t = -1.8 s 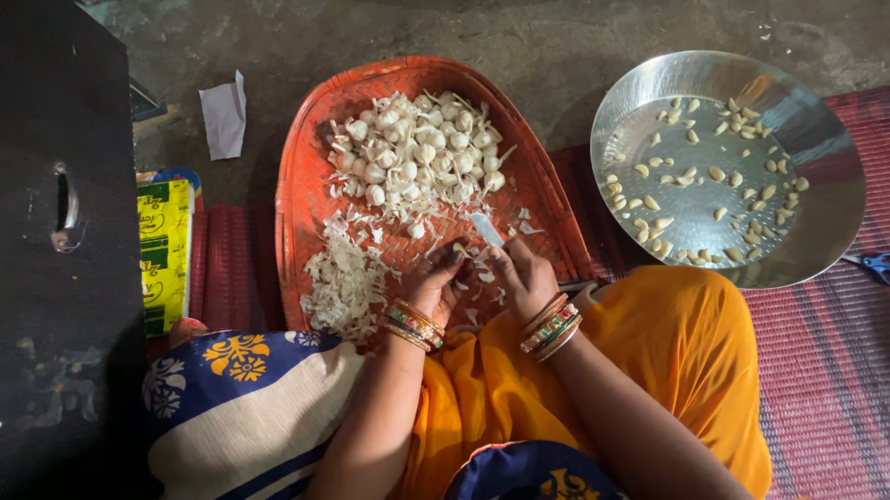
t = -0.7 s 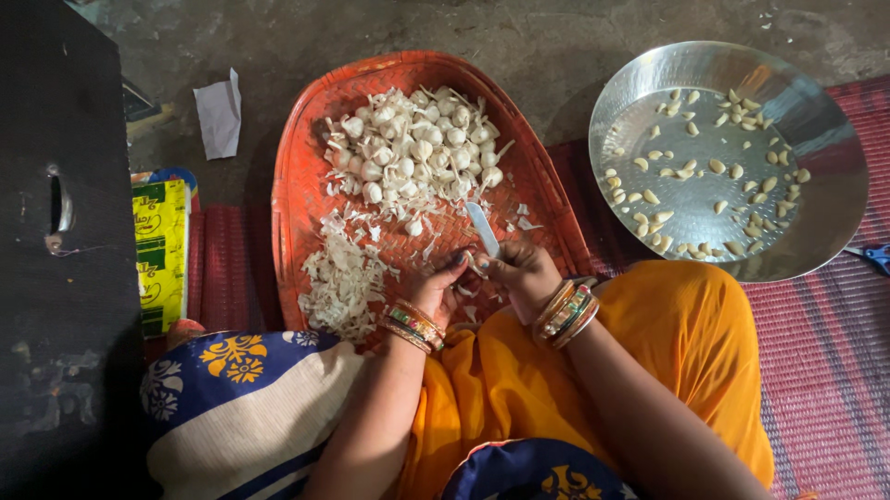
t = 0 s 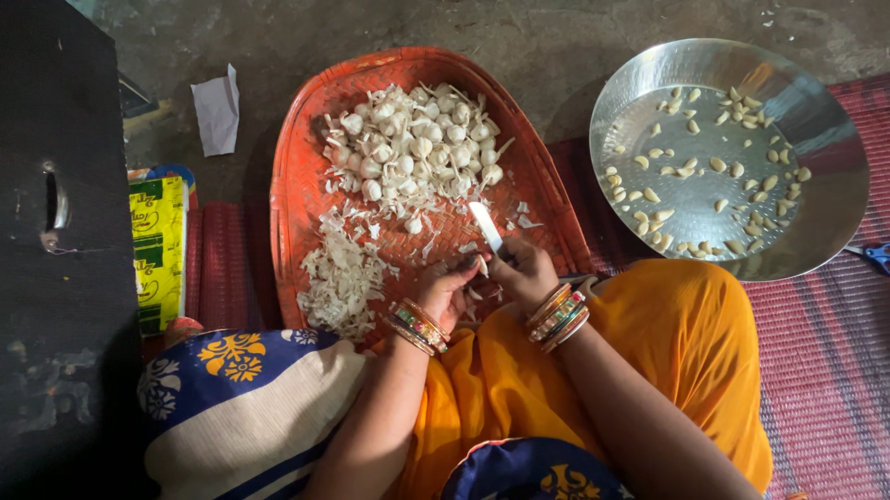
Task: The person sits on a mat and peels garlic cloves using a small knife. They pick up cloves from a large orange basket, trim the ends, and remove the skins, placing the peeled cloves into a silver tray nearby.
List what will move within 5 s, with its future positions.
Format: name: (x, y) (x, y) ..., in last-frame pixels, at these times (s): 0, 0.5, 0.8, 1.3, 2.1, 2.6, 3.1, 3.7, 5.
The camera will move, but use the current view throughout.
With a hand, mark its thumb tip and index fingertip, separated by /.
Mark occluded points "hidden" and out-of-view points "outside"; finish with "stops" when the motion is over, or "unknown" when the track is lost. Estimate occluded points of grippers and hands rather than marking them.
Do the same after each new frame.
small knife with pink handle: (498, 246) (500, 247) (497, 250) (499, 247) (504, 242) (498, 248) (503, 249) (505, 251) (565, 223)
left hand: (470, 262)/(479, 257) (469, 260)/(468, 251) (471, 265)/(472, 255) (469, 261)/(470, 247) (465, 258)/(470, 249) (463, 271)/(471, 249) (461, 270)/(474, 252) (468, 253)/(469, 241) (475, 279)/(483, 264)
right hand: (488, 260)/(486, 260) (492, 260)/(489, 260) (484, 263)/(494, 264) (487, 261)/(488, 260) (494, 249)/(491, 249) (492, 256)/(485, 262) (495, 257)/(486, 266) (493, 251)/(488, 264) (563, 215)/(558, 226)

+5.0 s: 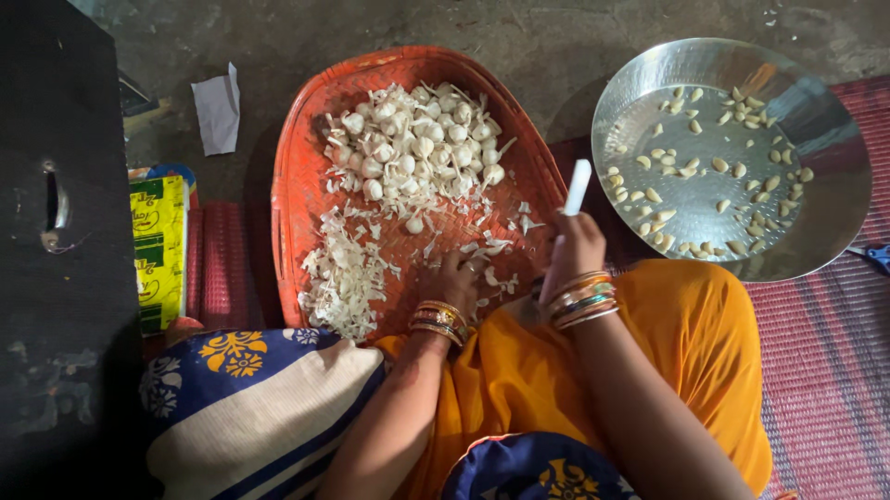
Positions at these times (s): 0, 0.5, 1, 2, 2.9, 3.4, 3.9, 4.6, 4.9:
small knife with pink handle: (566, 222) (507, 239) (494, 246) (491, 246) (490, 245) (500, 237) (492, 246) (500, 246) (499, 249)
left hand: (475, 278)/(483, 263) (472, 258)/(470, 249) (473, 258)/(476, 252) (471, 259)/(476, 255) (464, 253)/(465, 234) (469, 259)/(470, 234) (466, 263)/(466, 248) (470, 257)/(471, 245) (463, 254)/(466, 241)
right hand: (564, 214)/(558, 226) (508, 240)/(499, 239) (490, 249)/(491, 261) (486, 248)/(485, 264) (491, 249)/(485, 261) (493, 248)/(490, 246) (488, 261)/(492, 254) (493, 250)/(489, 258) (486, 254)/(486, 259)

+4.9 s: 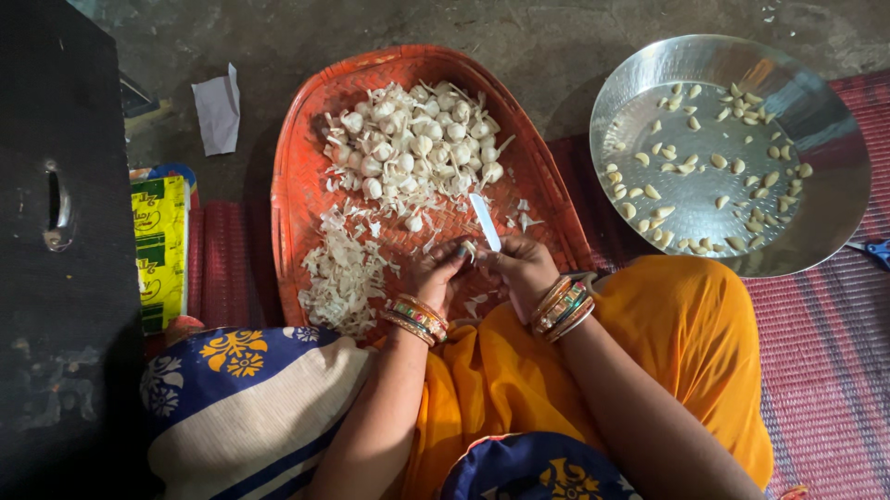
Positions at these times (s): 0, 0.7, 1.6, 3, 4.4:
right hand: (484, 253)/(484, 258) (486, 251)/(491, 262) (484, 256)/(480, 253) (481, 260)/(485, 250) (473, 264)/(500, 267)

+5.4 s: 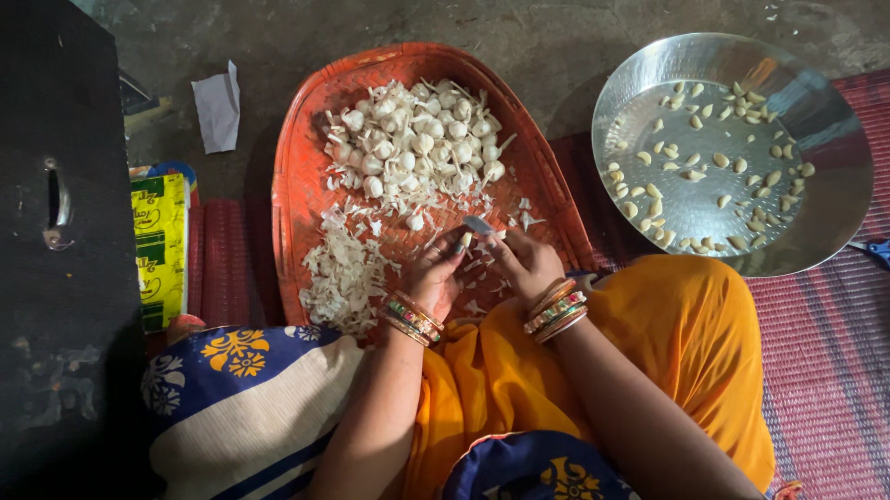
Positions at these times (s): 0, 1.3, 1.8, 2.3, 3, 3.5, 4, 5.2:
small knife with pink handle: (496, 236) (484, 252) (494, 241) (474, 260) (498, 232) (499, 244) stops
right hand: (491, 245)/(497, 254) (476, 265)/(489, 265) (490, 249)/(493, 262) (472, 271)/(487, 272) (486, 252)/(486, 242) (483, 256)/(489, 251) (486, 257)/(492, 255) (487, 259)/(490, 259)

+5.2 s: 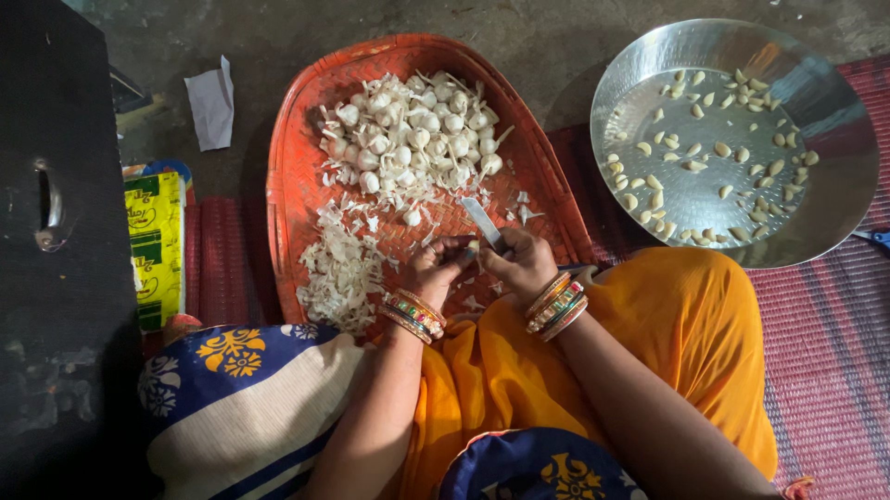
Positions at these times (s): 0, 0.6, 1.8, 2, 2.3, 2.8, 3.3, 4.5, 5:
small knife with pink handle: (496, 239) (497, 239) (513, 229) (503, 231) (494, 239) (507, 236) (512, 238) (512, 238) (646, 227)
left hand: (469, 253)/(469, 242) (469, 251)/(469, 242) (456, 241)/(462, 231) (456, 244)/(458, 236) (462, 249)/(467, 242) (462, 248)/(470, 237) (464, 251)/(469, 236) (423, 244)/(420, 237) (456, 256)/(451, 244)
right hand: (484, 255)/(487, 255) (481, 253)/(484, 253) (495, 240)/(497, 238) (493, 239)/(491, 242) (476, 256)/(488, 259) (487, 246)/(491, 251) (493, 231)/(491, 243) (488, 253)/(489, 234) (662, 176)/(698, 170)

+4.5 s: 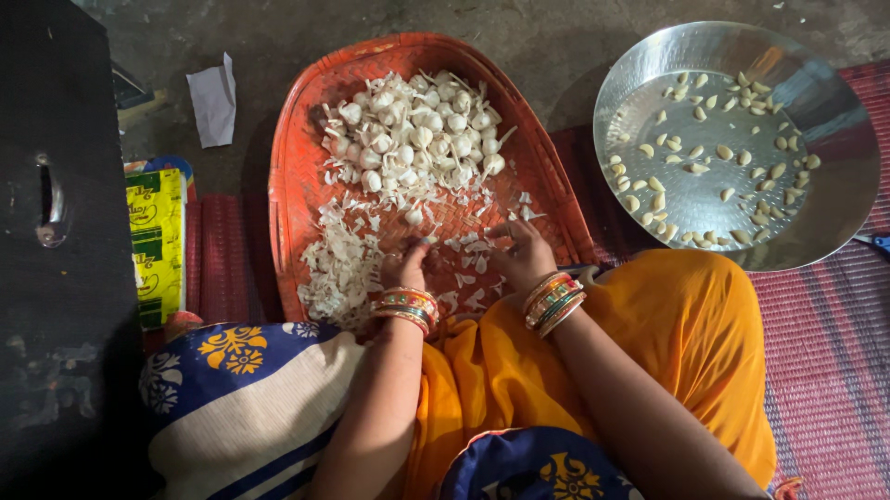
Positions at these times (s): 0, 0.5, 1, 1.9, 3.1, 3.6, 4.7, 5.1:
small knife with pink handle: (515, 239) (648, 229) (642, 218) (581, 226) (537, 237) (504, 238) (497, 251) (493, 247)
small garlic bulb: (413, 217) (413, 217) (413, 217) (413, 217) hidden (460, 223) (461, 255) (459, 266)
left hand: (425, 243)/(421, 237) (457, 255)/(453, 244) (511, 283)/(506, 250) (519, 239)/(531, 204) (442, 180)/(442, 176) (450, 229)/(453, 218) (453, 258)/(452, 253) (446, 257)/(452, 254)
right hand: (490, 253)/(491, 234) (665, 178)/(701, 173) (624, 196)/(641, 185) (607, 198)/(579, 216) (547, 214)/(532, 222) (490, 245)/(494, 237) (477, 249)/(475, 263) (479, 248)/(473, 256)

